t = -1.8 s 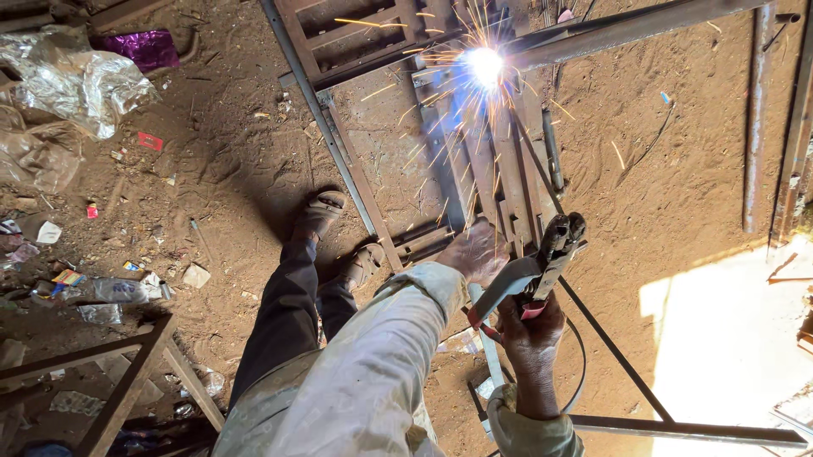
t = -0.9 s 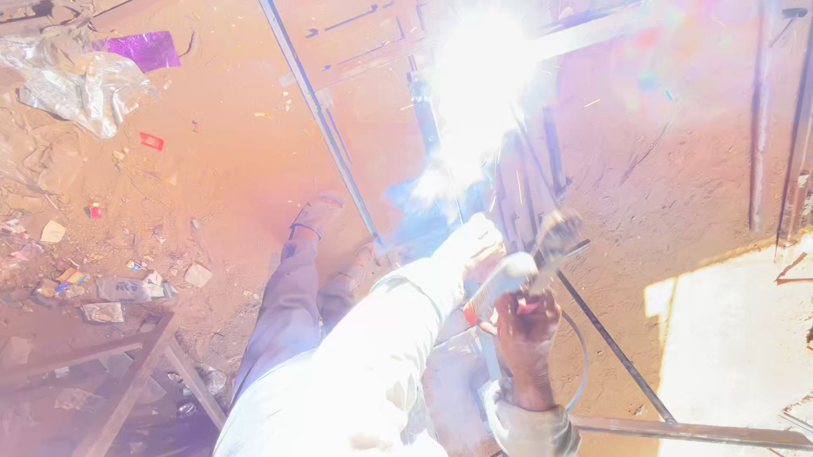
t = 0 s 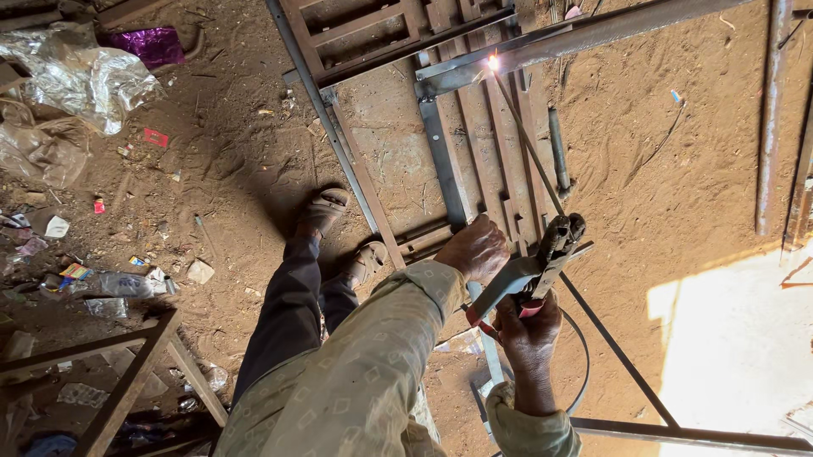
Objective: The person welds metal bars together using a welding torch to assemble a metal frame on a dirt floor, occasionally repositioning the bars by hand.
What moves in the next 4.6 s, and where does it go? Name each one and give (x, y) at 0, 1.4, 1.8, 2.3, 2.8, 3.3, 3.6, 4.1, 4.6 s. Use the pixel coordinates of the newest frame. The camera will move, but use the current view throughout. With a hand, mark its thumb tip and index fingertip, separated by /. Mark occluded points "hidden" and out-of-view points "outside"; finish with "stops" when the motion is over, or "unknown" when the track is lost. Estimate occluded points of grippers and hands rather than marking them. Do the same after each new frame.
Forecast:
welding electrode holder with rod: (549, 260) (548, 262) (556, 283) (548, 262) (547, 258) (547, 247) (546, 248) (550, 256) (546, 249)
left hand: (491, 255)/(476, 260) (492, 256)/(478, 260) (490, 261)/(477, 266) (488, 258)/(476, 261) (487, 255)/(473, 261) (492, 250)/(489, 247) (490, 252)/(490, 249) (491, 251)/(493, 246) (485, 244)/(485, 244)
right hand: (499, 297)/(514, 291) (501, 297)/(516, 297) (503, 305)/(511, 307) (500, 297)/(516, 299) (502, 299)/(513, 291) (501, 285)/(511, 284) stops

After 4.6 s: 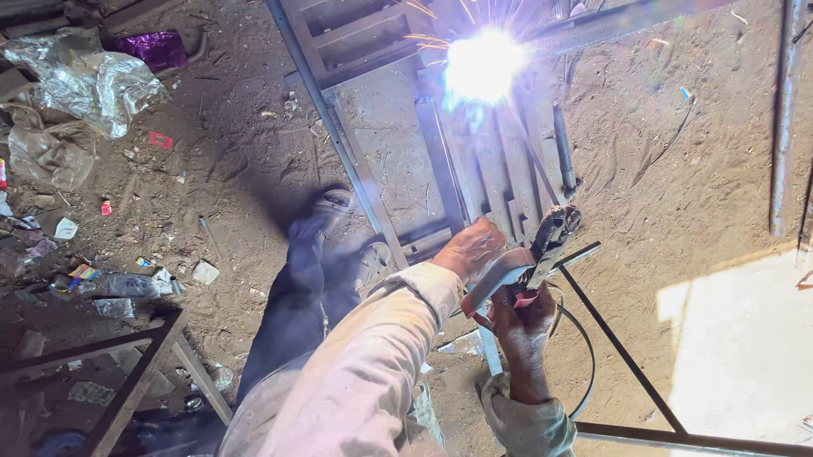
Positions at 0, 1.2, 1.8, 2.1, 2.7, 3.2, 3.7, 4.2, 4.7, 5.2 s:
welding electrode holder with rod: (546, 251) (548, 251) (546, 251) (547, 250) (545, 255) (547, 256) (552, 270) (541, 244) stops
left hand: (486, 246)/(486, 245) (495, 257)/(492, 253) (490, 251)/(495, 245) (490, 252)/(488, 249) (491, 248)/(484, 253) (489, 251)/(480, 256) (499, 255)/(485, 256) (497, 262)/(488, 257) (495, 268)/(490, 255) (480, 226)/(491, 230)
right hand: (496, 291)/(510, 284) (515, 293)/(518, 290) (497, 288)/(510, 290) (498, 288)/(508, 285) (497, 291)/(511, 293) (503, 296)/(514, 293) (502, 299)/(514, 292) (501, 283)/(508, 274) (503, 281)/(512, 279) (492, 282)/(504, 282)

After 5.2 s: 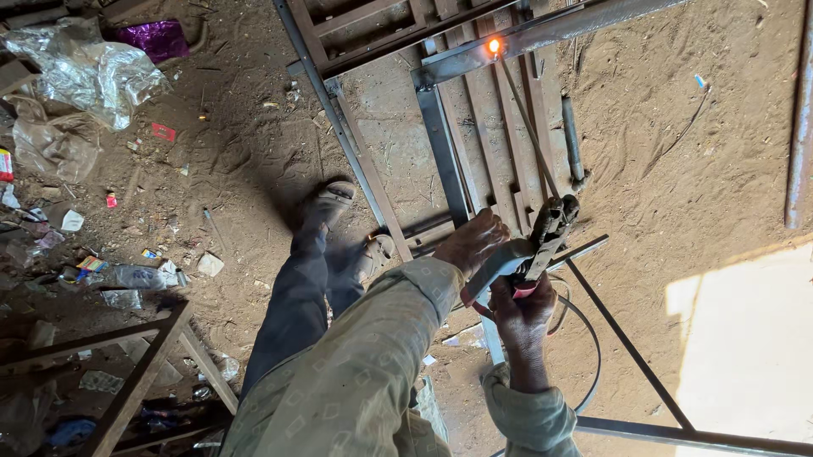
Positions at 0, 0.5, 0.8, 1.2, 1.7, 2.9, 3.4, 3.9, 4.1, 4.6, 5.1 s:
welding electrode holder with rod: (544, 241) (543, 238) (549, 252) (542, 241) (543, 241) (541, 242) (543, 247) (540, 242) (546, 258) (538, 235) (540, 232)
left hand: (484, 218)/(496, 222) (500, 248)/(499, 241) (496, 241)/(496, 238) (498, 239)/(505, 237) (500, 242)/(503, 239) (505, 246)/(500, 243) (489, 249)/(508, 238) (495, 232)/(500, 229) (487, 219)/(493, 223) (488, 213)/(506, 225) (488, 215)/(506, 227)
right hand: (495, 276)/(508, 276) (493, 281)/(509, 270) (499, 289)/(514, 289) (493, 280)/(506, 273) (496, 284)/(511, 272) (537, 281)/(519, 285) (495, 285)/(509, 278) (491, 283)/(507, 274) (495, 287)/(511, 283) (490, 273)/(503, 262) (494, 274)/(503, 266)

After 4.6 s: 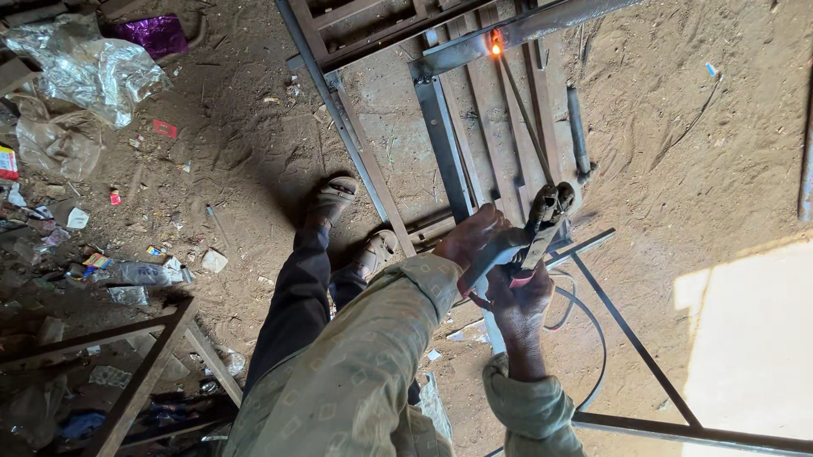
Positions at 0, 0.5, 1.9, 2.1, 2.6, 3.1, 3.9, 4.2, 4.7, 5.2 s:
welding electrode holder with rod: (541, 230) (543, 227) (547, 244) (545, 232) (539, 226) (550, 244) (539, 225) (551, 250) (540, 223) (515, 225)
left hand: (490, 208)/(508, 220) (490, 209)/(508, 221) (503, 208)/(514, 219) (506, 207)/(518, 218) (510, 202)/(520, 213) (503, 207)/(515, 218) (493, 212)/(505, 222) (499, 210)/(512, 220) (492, 211)/(519, 226) (502, 220)/(507, 227)
right hand: (492, 268)/(506, 257) (496, 269)/(505, 261) (494, 268)/(506, 263) (495, 271)/(506, 267) (492, 266)/(507, 261) (495, 277)/(508, 271) (497, 265)/(504, 260) (497, 277)/(510, 274) (489, 262)/(502, 258) (483, 259)/(499, 244)

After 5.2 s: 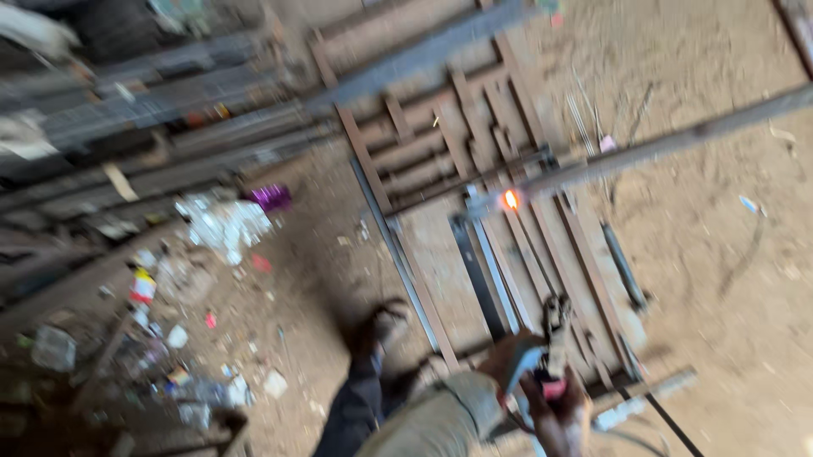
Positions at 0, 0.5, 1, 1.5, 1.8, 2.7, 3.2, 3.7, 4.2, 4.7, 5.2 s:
welding electrode holder with rod: (553, 345) (577, 344) (594, 342) (552, 366) (538, 367) (511, 341) (511, 339) (511, 338) (508, 339) (505, 370) (564, 406)
welded metal bar frame: (493, 311) (490, 312) (491, 312) (491, 313) (491, 310) (483, 296) (482, 296) (481, 297) (479, 296) (486, 311) (487, 320)
left hand: (541, 341)/(547, 349) (526, 335)/(538, 340) (530, 335)/(536, 342) (526, 326)/(538, 334) (529, 328)/(542, 336) (516, 323)/(530, 333) (520, 323)/(533, 333) (531, 329)/(545, 339) (533, 328)/(546, 339) (533, 326)/(546, 337) (548, 368)/(536, 358)
right hand: (525, 379)/(540, 364) (539, 376)/(546, 365) (543, 376)/(546, 371) (521, 389)/(541, 366) (521, 395)/(552, 381) (506, 368)/(535, 360) (507, 367)/(533, 360) (507, 364)/(530, 361) (511, 364)/(534, 358) (506, 392)/(530, 379) (534, 429)/(557, 428)

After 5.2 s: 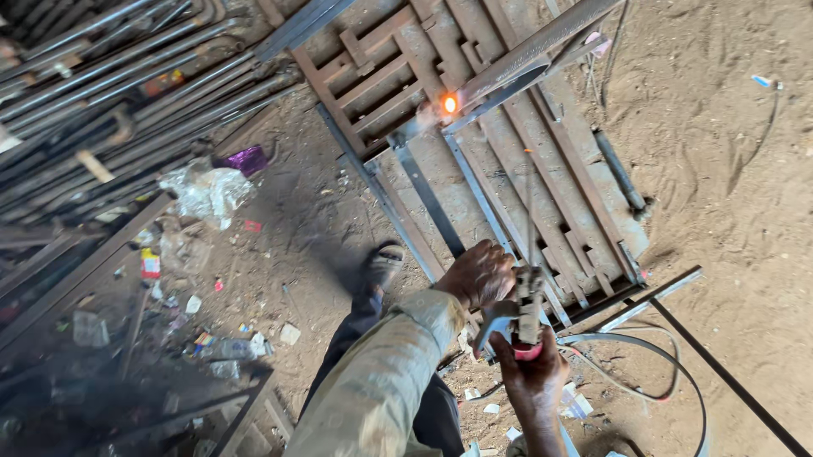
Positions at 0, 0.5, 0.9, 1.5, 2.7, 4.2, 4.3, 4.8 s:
welding electrode holder with rod: (527, 311) (534, 342) (512, 378) (359, 287) (344, 265) stops
welded metal bar frame: (451, 241) (458, 249) (459, 254) (453, 269) stops
left hand: (518, 280)/(508, 272) (524, 291)/(498, 279) (522, 309)/(520, 287) (297, 291)/(331, 291) (303, 282)/(329, 275) stops
right hand: (497, 335)/(523, 332) (491, 374)/(511, 360) (449, 383)/(463, 384) (342, 318)/(364, 307) (318, 291)/(336, 295) stops

